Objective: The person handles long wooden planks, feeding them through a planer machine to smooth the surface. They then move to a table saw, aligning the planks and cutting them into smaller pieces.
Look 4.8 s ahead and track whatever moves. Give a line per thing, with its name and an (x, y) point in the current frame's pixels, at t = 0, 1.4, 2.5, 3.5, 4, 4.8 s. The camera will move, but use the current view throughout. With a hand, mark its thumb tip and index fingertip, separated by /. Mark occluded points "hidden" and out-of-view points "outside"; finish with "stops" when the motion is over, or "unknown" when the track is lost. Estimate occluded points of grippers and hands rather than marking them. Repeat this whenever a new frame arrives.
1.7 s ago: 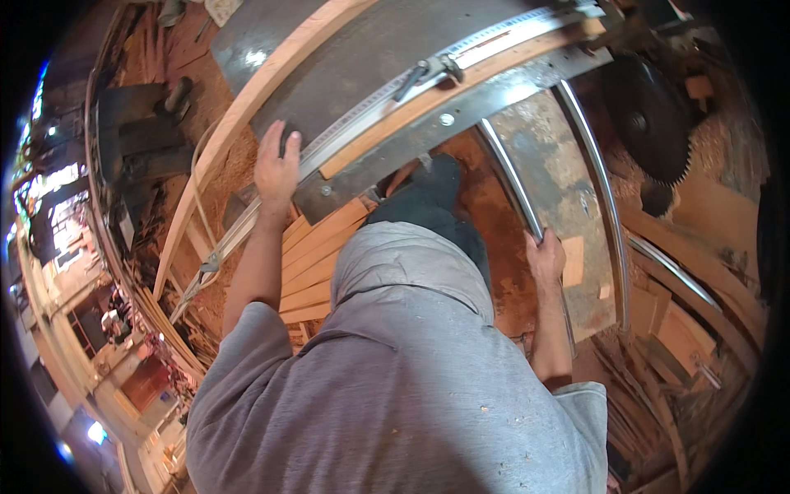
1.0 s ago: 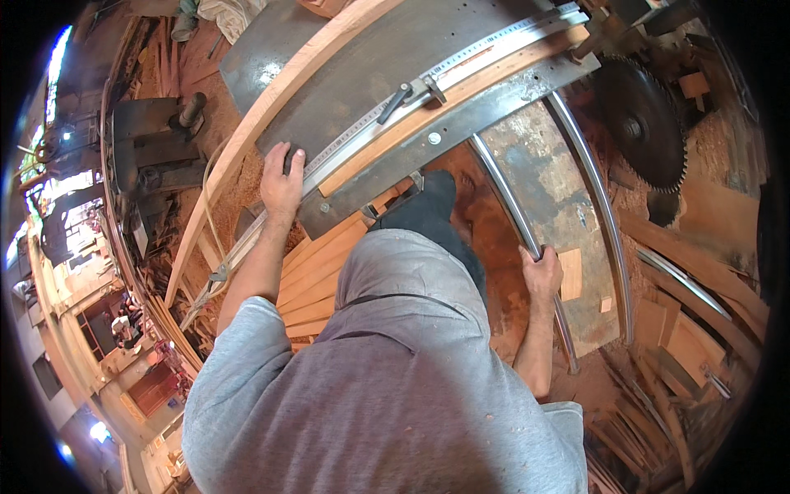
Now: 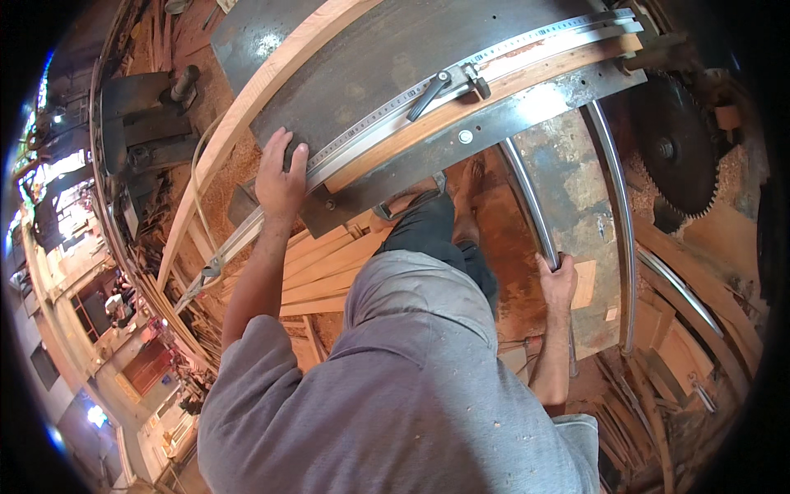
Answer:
left hand: (307, 145)/(294, 131) (320, 143)/(303, 130) (318, 154)/(304, 140) (317, 139)/(308, 160) (315, 134)/(308, 158) (347, 218)/(342, 238)
right hand: (539, 257)/(557, 258) (551, 256)/(567, 264) (543, 253)/(560, 259) (543, 253)/(556, 259) (543, 251)/(557, 258) (586, 316)/(601, 306)

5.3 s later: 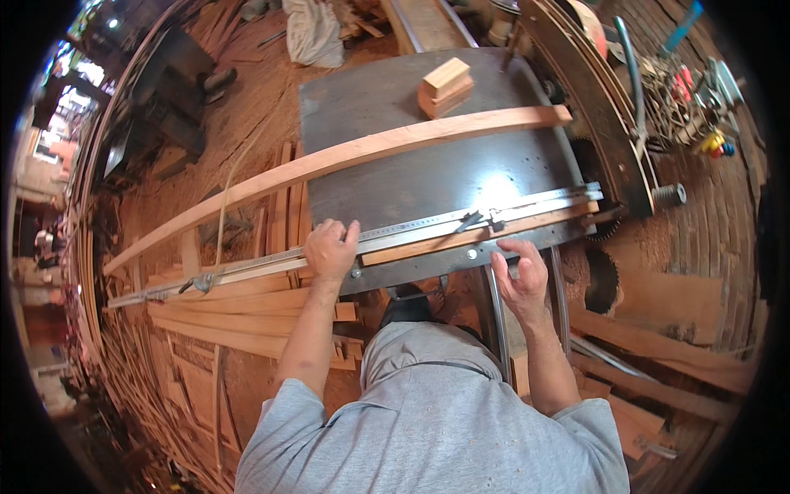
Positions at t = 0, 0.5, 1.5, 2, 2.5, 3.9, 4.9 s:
air blow gun with red handle and hose: (140, 296) (140, 296) (140, 296) (140, 296) (153, 310) (185, 208) (334, 175)
left hand: (358, 225)/(345, 239) (360, 232)/(351, 238) (203, 300)/(204, 299) (227, 301)/(229, 303) (197, 282)/(206, 282) (179, 215)/(177, 190) (319, 194)/(312, 175)
right hand: (502, 257)/(516, 255) (443, 218)/(458, 210) (460, 195)/(474, 203) (467, 191)/(485, 204) (463, 183)/(483, 195) (433, 203)/(451, 211) (404, 202)/(428, 206)

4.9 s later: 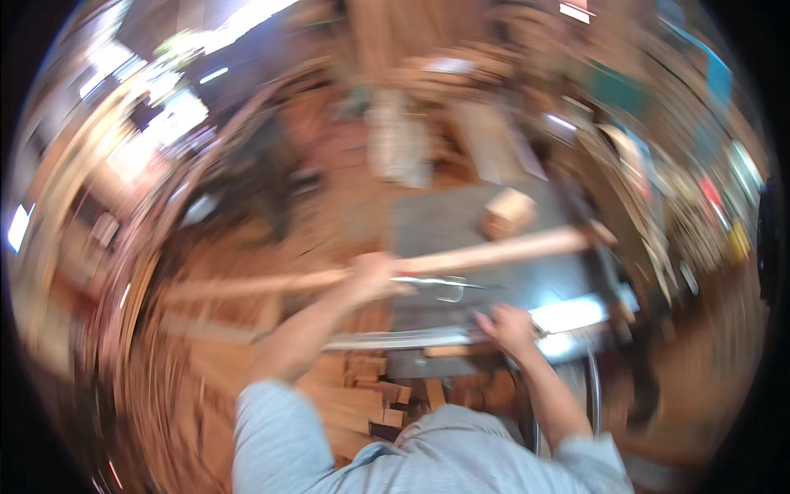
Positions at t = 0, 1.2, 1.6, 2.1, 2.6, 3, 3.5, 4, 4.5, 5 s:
air blow gun with red handle and hose: (426, 283) (383, 331) (412, 312) (439, 301) (438, 305) (424, 312) (433, 302) (437, 296) stops
left hand: (409, 295)/(406, 279) (338, 332)/(337, 323) (366, 326)/(379, 317) (416, 309)/(421, 295) (414, 312)/(414, 297) (403, 314)/(404, 298) (407, 308)/(406, 292) (412, 303)/(410, 287) (413, 301)/(411, 284) (418, 304)/(418, 286)
right hand: (478, 316)/(496, 323) (499, 304)/(514, 312) (498, 305)/(514, 312) (499, 310)/(517, 313) (498, 310)/(514, 317) (492, 307)/(509, 317) (497, 298)/(513, 308) (503, 289)/(521, 298) stops

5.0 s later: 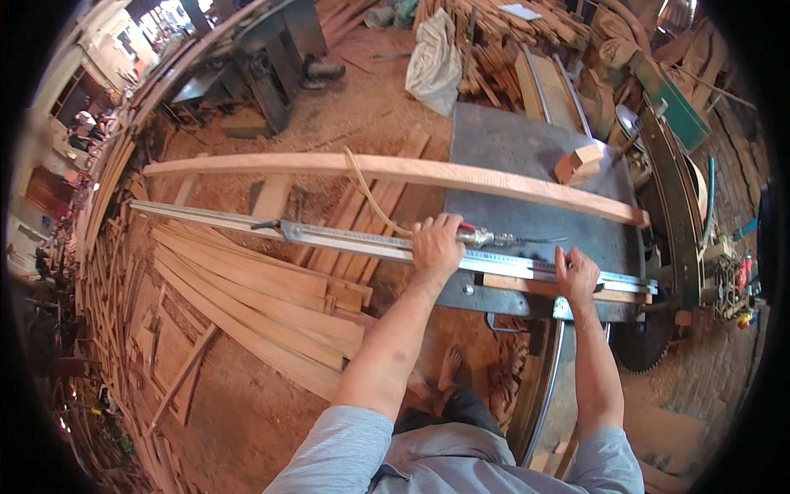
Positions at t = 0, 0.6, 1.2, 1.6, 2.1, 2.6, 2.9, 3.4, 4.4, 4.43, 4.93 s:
air blow gun with red handle and hose: (484, 237) (438, 232) (425, 223) (440, 217) stops
left hand: (455, 241)/(460, 219) (419, 231)/(423, 212) (408, 226)/(408, 207) stops
right hand: (559, 248)/(569, 265) (568, 246)/(573, 250) (592, 250)/(597, 264) (597, 245)/(603, 259) stops

